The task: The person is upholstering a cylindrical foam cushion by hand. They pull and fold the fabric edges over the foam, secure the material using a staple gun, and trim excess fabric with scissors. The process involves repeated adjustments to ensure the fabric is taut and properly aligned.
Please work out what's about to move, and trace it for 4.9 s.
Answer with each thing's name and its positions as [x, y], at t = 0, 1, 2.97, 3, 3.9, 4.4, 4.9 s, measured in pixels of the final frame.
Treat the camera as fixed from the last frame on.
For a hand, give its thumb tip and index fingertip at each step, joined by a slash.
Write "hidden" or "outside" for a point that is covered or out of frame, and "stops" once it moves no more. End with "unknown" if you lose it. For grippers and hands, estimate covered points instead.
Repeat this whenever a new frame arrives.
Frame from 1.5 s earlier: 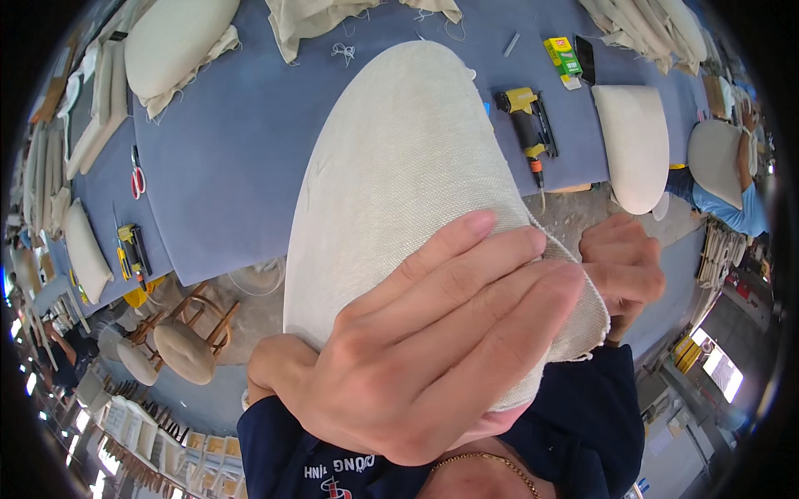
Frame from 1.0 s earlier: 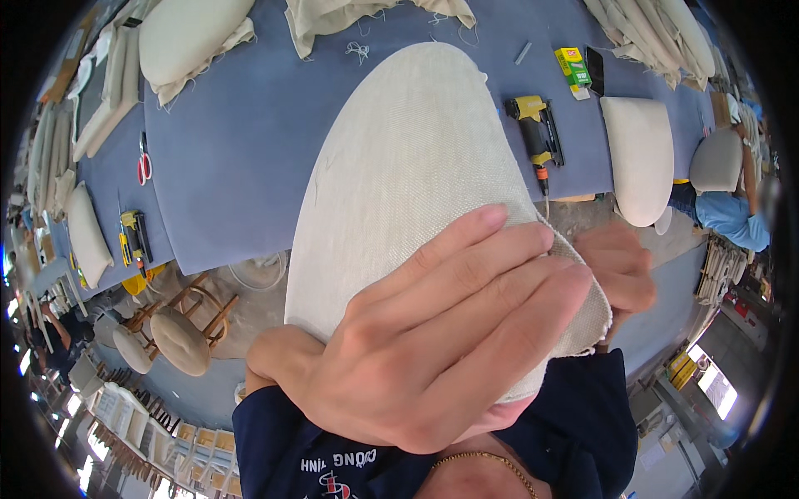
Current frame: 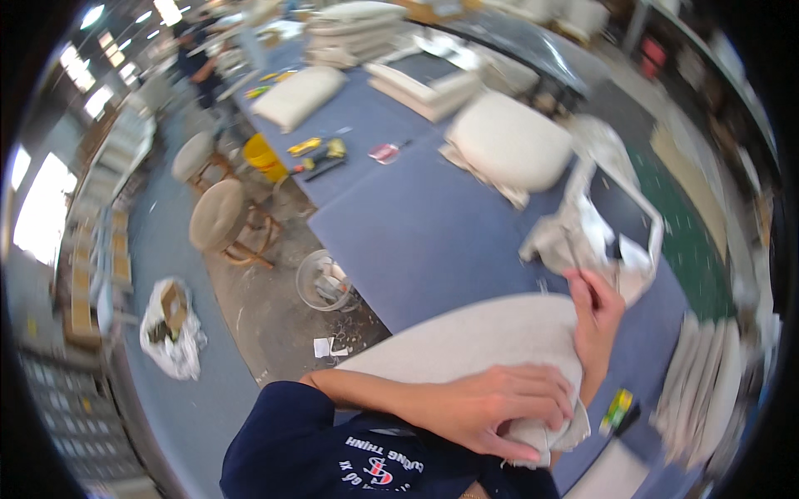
beige fabric-covered cushion with black backing: [468, 343] [445, 362] [497, 289] [498, 290] [502, 298] [517, 305] [528, 307]
thin dark metal tucking tool: [576, 259] [560, 223] [526, 262] [525, 263] [528, 280] [538, 288] [554, 324]
left hand: [530, 457]/[552, 427] [473, 260]/[466, 224] [499, 195]/[497, 204] [501, 198]/[498, 207] [514, 224]/[506, 228] [538, 260]/[529, 258] [554, 293]/[546, 290]
right hand: [576, 279]/[571, 271] [537, 245]/[536, 234] [528, 293]/[521, 291] [529, 296]/[523, 295] [525, 311]/[520, 305] [530, 309]/[526, 309] [544, 342]/[541, 341]

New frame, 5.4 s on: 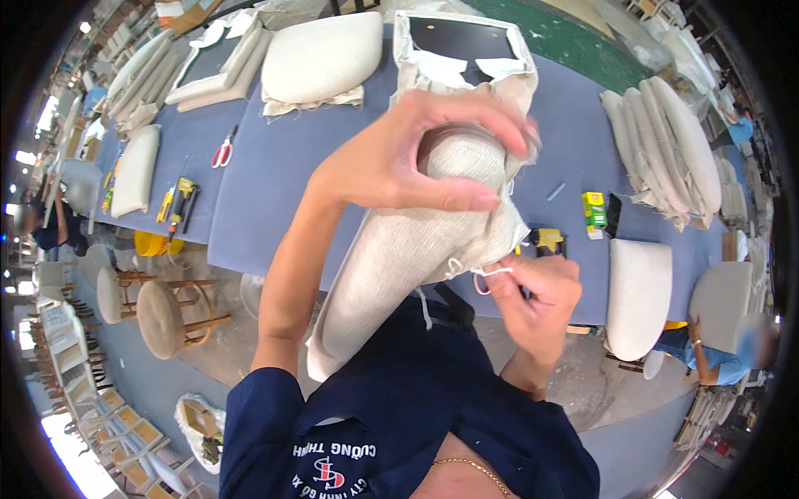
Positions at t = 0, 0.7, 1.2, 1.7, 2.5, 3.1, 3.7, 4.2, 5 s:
beige fabric-covered cushion with black backing: [418, 237] [437, 259] [436, 259] [422, 249] [419, 272] [432, 232] [442, 238] [453, 241] [276, 242]
thin dark metal tucking tool: [524, 291] hidden hidden hidden hidden hidden hidden hidden [439, 270]
left hand: [485, 210]/[522, 151] [496, 227]/[522, 202] [498, 222]/[518, 200] [464, 225]/[489, 193] [473, 254]/[501, 208] [463, 276]/[484, 170] [474, 276]/[500, 177] [462, 265]/[501, 178] [294, 283]/[188, 201]
right hand: [485, 264]/[488, 270] [500, 287]/[508, 292] [486, 272]/[492, 282] [475, 293]/[478, 272] [468, 297]/[474, 280] [472, 301]/[480, 286] [493, 302]/[499, 265] [493, 295]/[495, 280] [436, 288]/[439, 276]

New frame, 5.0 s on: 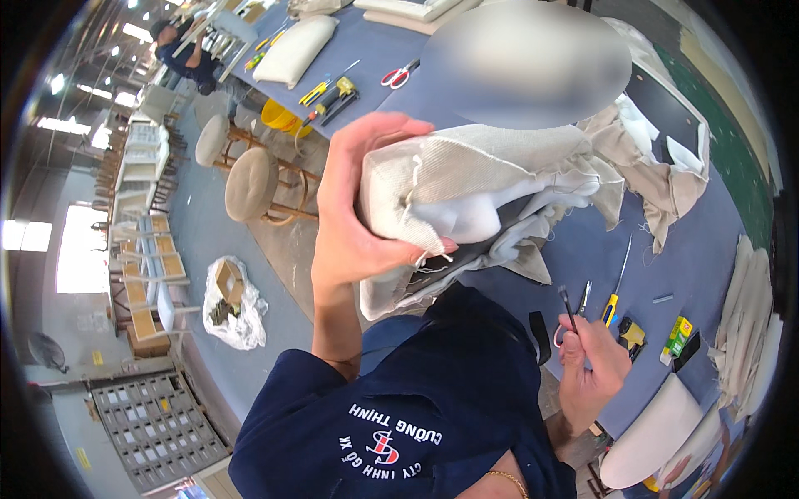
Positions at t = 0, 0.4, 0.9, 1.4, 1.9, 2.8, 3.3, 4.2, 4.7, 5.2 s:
beige fabric-covered cushion with black backing: [468, 206] [479, 217] [479, 216] [485, 188] [486, 187] [540, 192] [478, 179] [509, 205] [521, 206] [547, 237]
thin dark metal tucking tool: [571, 314] [486, 250] [536, 228] hidden hidden hidden hidden [547, 167] hidden hidden
left hand: [455, 251]/[394, 108] [429, 214]/[407, 197] [412, 117]/[409, 99] [470, 120]/[416, 41] [463, 123]/[449, 107] [524, 101]/[522, 94] [499, 62]/[482, 48] [492, 121]/[493, 100] [486, 163]/[507, 161] [512, 298]/[532, 222]
right hand: [559, 329]/[567, 319] [516, 267]/[524, 261] [528, 255]/[526, 252] [562, 207]/[577, 198] [577, 155]/[575, 151] [598, 248]/[597, 248] [583, 225]/[583, 226] [555, 192]/[554, 168] [554, 192]/[552, 205] [563, 264]/[570, 259]

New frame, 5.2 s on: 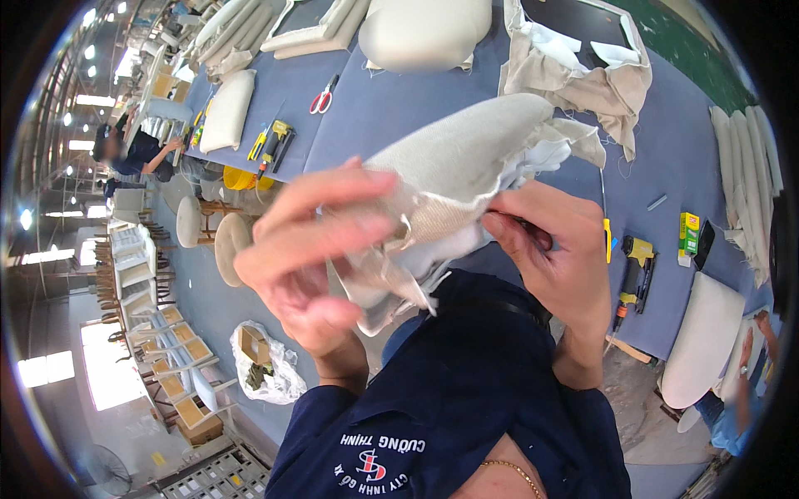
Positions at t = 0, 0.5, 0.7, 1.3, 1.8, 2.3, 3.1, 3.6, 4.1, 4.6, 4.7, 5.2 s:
beige fabric-covered cushion with black backing: [443, 200] [475, 263] [480, 259] [489, 245] [528, 250] [539, 258] [533, 233] [548, 224] [545, 216] [531, 238] [530, 241] [551, 240]
left hand: [415, 275]/[398, 196] [476, 358]/[470, 223] [509, 380]/[487, 250] [520, 414]/[562, 310] [540, 416]/[584, 366] [551, 415]/[577, 378] [569, 392]/[598, 352] [574, 381]/[604, 341] [565, 376]/[631, 315] [564, 397]/[632, 339] [561, 398]/[632, 338] [564, 304]/[607, 205]
right hand: [487, 218]/[496, 210] [507, 308]/[535, 291] [508, 330]/[539, 308] [545, 373]/[563, 338] [593, 392]/[608, 372] [593, 380]/[591, 363] [609, 352]/[615, 331] [611, 340]/[616, 323] [613, 363]/[625, 353] [611, 375]/[621, 366] [611, 375]/[620, 366] [648, 310]/[645, 315]

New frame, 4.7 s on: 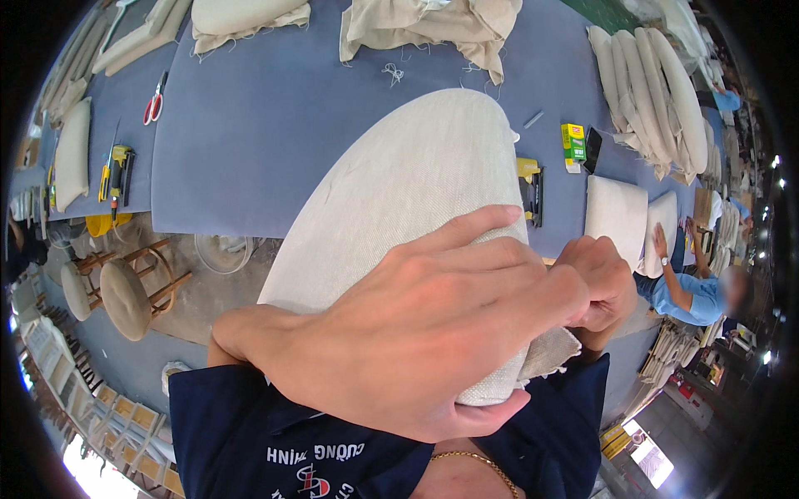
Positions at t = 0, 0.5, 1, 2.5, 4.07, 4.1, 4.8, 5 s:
beige fabric-covered cushion with black backing: [406, 212] [442, 230] [278, 146] [402, 216] [439, 243] [439, 242] [451, 255] [451, 261]
thin dark metal tucking tool: hidden hidden [384, 155] [543, 271] hidden hidden hidden hidden
left hand: [506, 383]/[574, 313] [482, 307]/[517, 163] [278, 119]/[146, 82] [512, 199]/[531, 62] [537, 217]/[581, 182] [538, 217]/[582, 182] [557, 238]/[584, 194] [563, 235]/[589, 193]
right hand: [549, 330]/[552, 313] [572, 255]/[566, 252] [428, 185]/[418, 171] [493, 242]/[502, 218] [518, 269]/[521, 255] [517, 271]/[520, 256] [510, 290]/[514, 280] [497, 283]/[504, 281]

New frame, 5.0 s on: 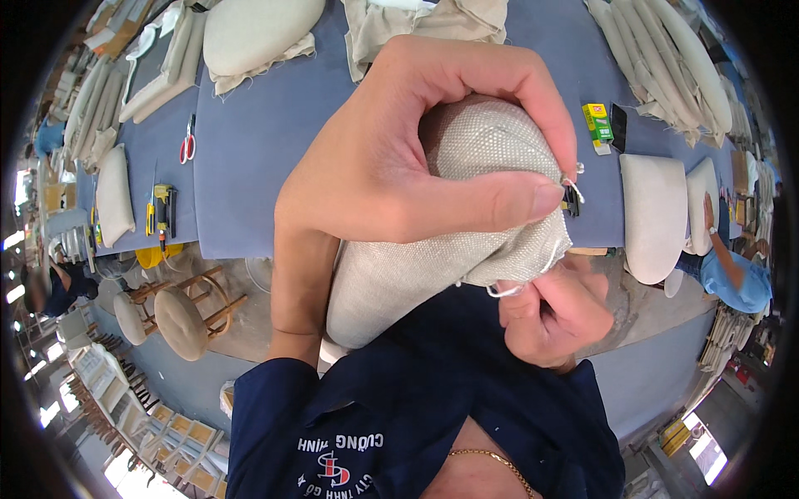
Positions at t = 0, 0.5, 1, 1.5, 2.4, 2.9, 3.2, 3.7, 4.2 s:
beige fabric-covered cushion with black backing: [431, 249] [419, 236] [266, 187] [243, 253] [262, 223] [275, 189] [289, 180] [248, 238] [250, 184]
thin dark metal tucking tool: hidden hidden hidden [282, 107] hidden hidden hidden hidden [301, 9]
scrap of white batting: hidden hidden hidden hidden [343, 154] [378, 171] [395, 180] [419, 193] [274, 131]
left hand: [530, 208]/[557, 158] [527, 166]/[547, 136] [208, 139]/[161, 132] [155, 166]/[169, 171] [230, 54]/[205, 35] [264, 169]/[211, 202] [259, 145]/[205, 168] [209, 119]/[166, 139] [175, 106]/[193, 85]
right hand: [494, 270]/[501, 268] [501, 283]/[499, 272] [342, 179]/[339, 145] [221, 179]/[221, 120] [357, 181]/[366, 169] [303, 185]/[306, 129] [297, 181]/[308, 162] [399, 172]/[402, 166] [231, 59]/[229, 50]

